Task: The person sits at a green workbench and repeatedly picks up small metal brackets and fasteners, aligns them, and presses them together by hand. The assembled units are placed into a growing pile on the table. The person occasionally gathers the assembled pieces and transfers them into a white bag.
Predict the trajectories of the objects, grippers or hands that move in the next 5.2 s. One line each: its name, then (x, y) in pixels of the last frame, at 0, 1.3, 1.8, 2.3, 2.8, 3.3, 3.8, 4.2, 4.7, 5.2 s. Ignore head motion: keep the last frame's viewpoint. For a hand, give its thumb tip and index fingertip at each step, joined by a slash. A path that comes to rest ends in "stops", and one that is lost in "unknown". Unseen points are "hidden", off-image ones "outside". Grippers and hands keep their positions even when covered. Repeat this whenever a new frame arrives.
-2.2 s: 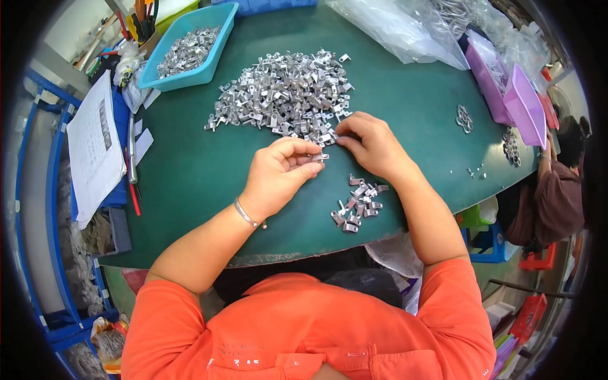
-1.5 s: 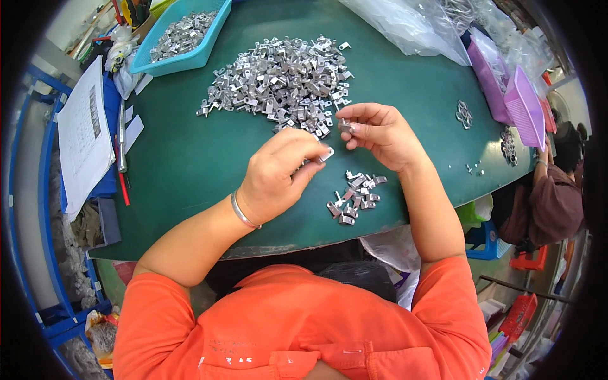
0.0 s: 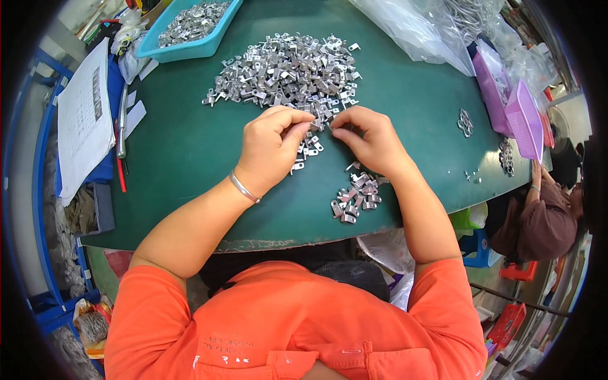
small metal bracket: hidden hidden (329, 122) (344, 138) (332, 135) (350, 161) hidden hidden hidden hidden
left hand: (304, 125)/(308, 116) (318, 157)/(320, 135) (314, 150)/(313, 143) (304, 151)/(302, 137) (308, 142)/(308, 134) (313, 151)/(315, 126) (329, 187)/(331, 182) (299, 149)/(292, 133) (292, 136)/(292, 128) (302, 141)/(304, 132)
right hand: (336, 133)/(332, 123) (347, 123)/(340, 118) (335, 129)/(331, 118) (352, 149)/(347, 134) (336, 131)/(332, 126) (354, 155)/(345, 150) (329, 130)/(327, 124) (346, 136)/(343, 131) (326, 148)/(320, 137) (336, 132)/(328, 124)

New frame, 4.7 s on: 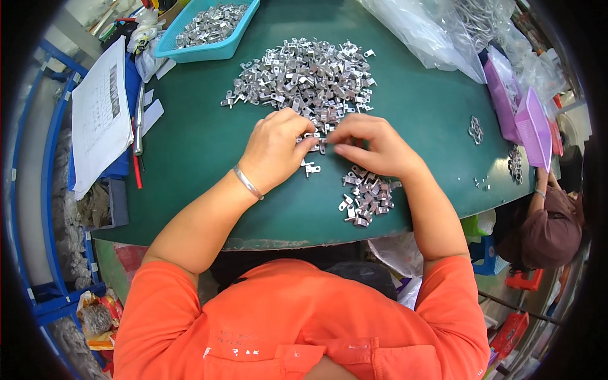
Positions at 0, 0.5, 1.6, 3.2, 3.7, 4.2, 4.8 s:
small metal bracket: hidden hidden (312, 145) (321, 153) (324, 155) (345, 189) hidden
small metal bracket: hidden hidden (343, 143) (326, 148) (351, 141) (355, 157) hidden
left hand: (308, 139)/(308, 132) (318, 144)/(320, 136) (310, 147)/(310, 139) (316, 150)/(320, 141) (315, 150)/(319, 136) (338, 183)/(339, 176) (295, 147)/(296, 134)
right hand: (341, 151)/(335, 141) (351, 137)/(344, 129) (352, 141)/(347, 138) (336, 145)/(330, 143) (361, 138)/(355, 138) (366, 154)/(356, 150) (362, 170)/(353, 159)

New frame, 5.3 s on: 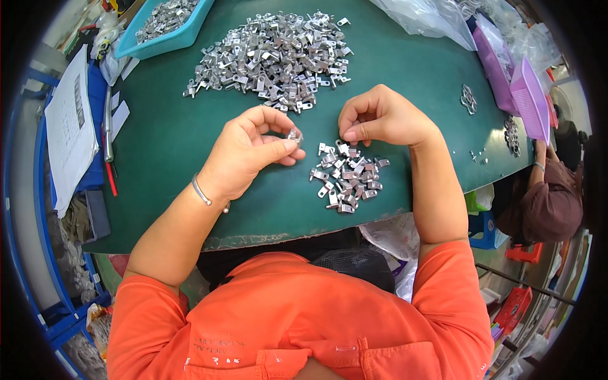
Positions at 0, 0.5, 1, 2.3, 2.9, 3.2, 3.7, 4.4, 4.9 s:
small metal bracket: (295, 135) (283, 121) (296, 127) (299, 128) (309, 145) hidden hidden hidden hidden
small metal bracket: hidden hidden hidden (321, 117) (348, 152) hidden hidden hidden hidden
small metal bracket: hidden hidden hidden hidden hidden (305, 106) (317, 112) hidden hidden
small metal bracket: hidden hidden hidden hidden hidden hidden (277, 128) (287, 129) (313, 158)
left hand: (293, 140)/(293, 124) (286, 125)/(283, 118) (287, 125)/(292, 120) (289, 125)/(293, 120) (299, 138)/(307, 138) (292, 125)/(292, 109) (278, 129)/(280, 111) (284, 135)/(286, 122) (300, 164)/(311, 139)
right hand: (348, 142)/(345, 138) (338, 141)/(331, 132) (334, 130)/(331, 126) (319, 112)/(311, 107) (352, 145)/(345, 143) (317, 116)/(312, 103) (325, 108)/(314, 101) (320, 110)/(319, 102) (345, 137)/(334, 139)

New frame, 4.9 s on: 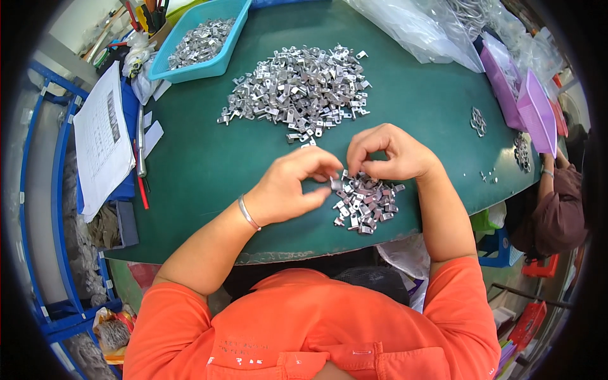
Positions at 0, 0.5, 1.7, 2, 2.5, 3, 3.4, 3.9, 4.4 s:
small metal bracket: hidden (334, 130) (343, 143) hidden hidden hidden hidden hidden hidden
small metal bracket: hidden hidden hidden hidden hidden hidden (333, 130) (345, 140) hidden
left hand: (324, 189)/(335, 166) (313, 157)/(314, 147) (305, 153)/(308, 143) (298, 154)/(295, 147) (308, 144)/(308, 143) (323, 168)/(325, 156) (302, 149)/(299, 139) (306, 148)/(313, 139) (313, 154)/(311, 136)
right hand: (364, 165)/(354, 167) (343, 132)/(338, 124) (346, 138)/(339, 132) (372, 162)/(363, 161) (341, 123)/(340, 113) (351, 146)/(338, 145) (335, 130)/(329, 124) (349, 140)/(348, 143) (328, 157)/(327, 140)

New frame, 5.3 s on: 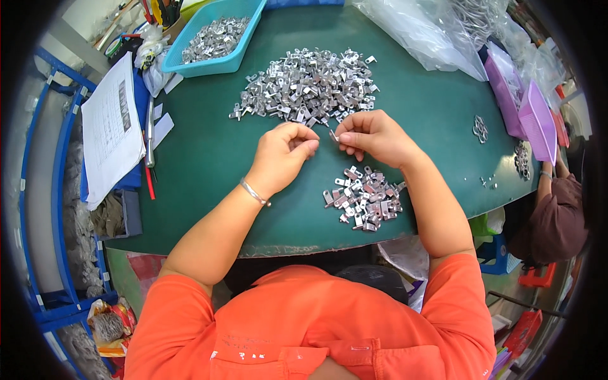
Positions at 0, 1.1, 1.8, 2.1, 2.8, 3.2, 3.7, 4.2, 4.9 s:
small metal bracket: hidden (345, 116) (351, 136) hidden hidden hidden hidden hidden hidden
small metal bracket: hidden hidden hidden hidden (337, 149) (325, 149) (340, 146) hidden hidden
left hand: (314, 143)/(316, 140) (309, 143)/(309, 136) (322, 150)/(318, 138) (320, 150)/(320, 143) (337, 157)/(338, 140) (325, 152)/(327, 145) (333, 154)/(339, 131) (333, 134)/(338, 119) (333, 144)/(336, 126)
right hand: (340, 136)/(336, 137) (347, 130)/(348, 117) (355, 136)/(345, 131) (371, 127)/(370, 119) (369, 114)/(361, 106) (383, 128)/(374, 123) (372, 120)/(371, 114) (370, 120)/(370, 116) (358, 124)/(354, 113)

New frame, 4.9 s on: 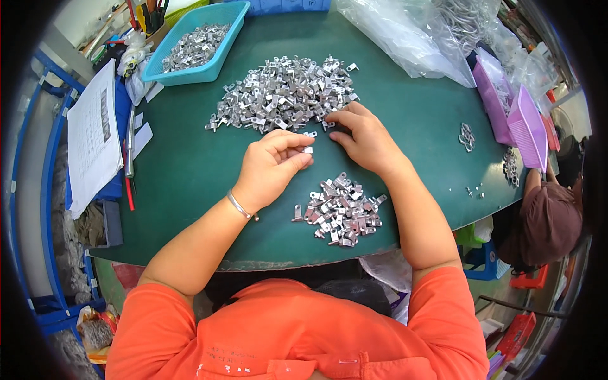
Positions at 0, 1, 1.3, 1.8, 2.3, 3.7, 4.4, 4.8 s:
left hand: (308, 156)/(311, 137) (303, 150)/(306, 141) (300, 138)/(305, 138) (320, 178)/(318, 175) (296, 159)/(299, 142) (310, 153)/(308, 136) (324, 186)/(326, 182) (309, 162)/(310, 159)
right hand: (335, 134)/(331, 123) (347, 168)/(338, 163) (327, 123)/(323, 115) (341, 132)/(337, 129) (332, 125)/(331, 115) (322, 139)/(320, 130) (343, 123)/(338, 114) (335, 128)/(333, 121)

